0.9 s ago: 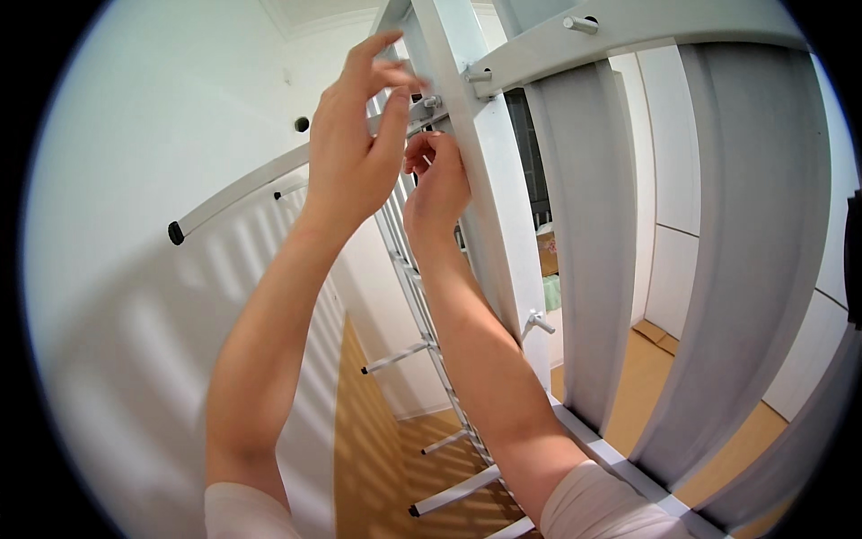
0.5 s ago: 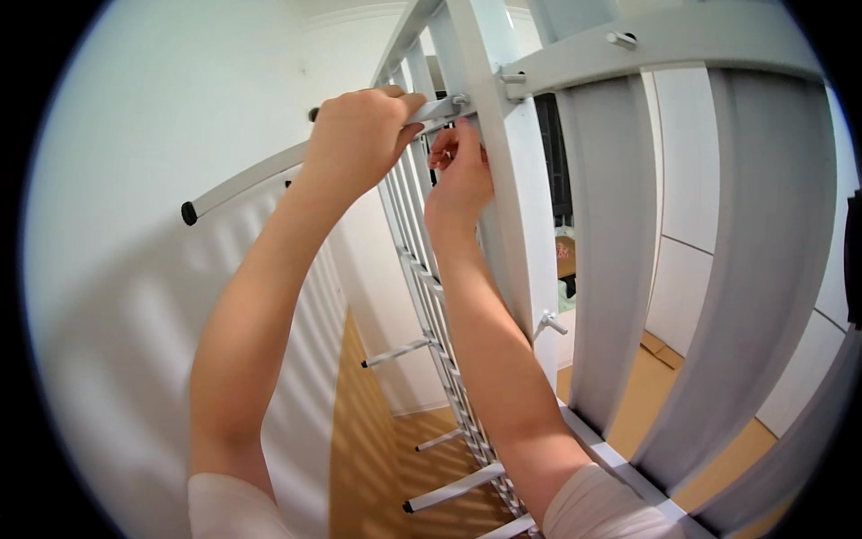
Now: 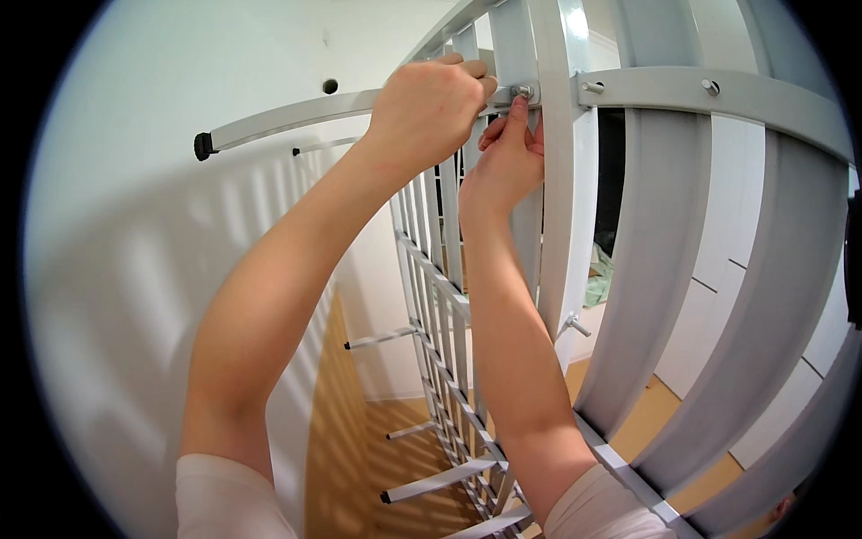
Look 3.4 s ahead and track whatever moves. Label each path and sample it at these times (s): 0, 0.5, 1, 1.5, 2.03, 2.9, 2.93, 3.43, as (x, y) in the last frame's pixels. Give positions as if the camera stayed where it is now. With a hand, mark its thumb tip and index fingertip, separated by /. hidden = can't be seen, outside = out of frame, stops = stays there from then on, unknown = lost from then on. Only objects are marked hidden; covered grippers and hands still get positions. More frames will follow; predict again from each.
left hand: (470, 102)/(472, 91) (469, 101)/(477, 89) (504, 84)/(503, 71) (520, 91)/(512, 80) (507, 93)/(502, 83) (517, 98)/(508, 88) (513, 99)/(504, 89) (507, 94)/(497, 91)

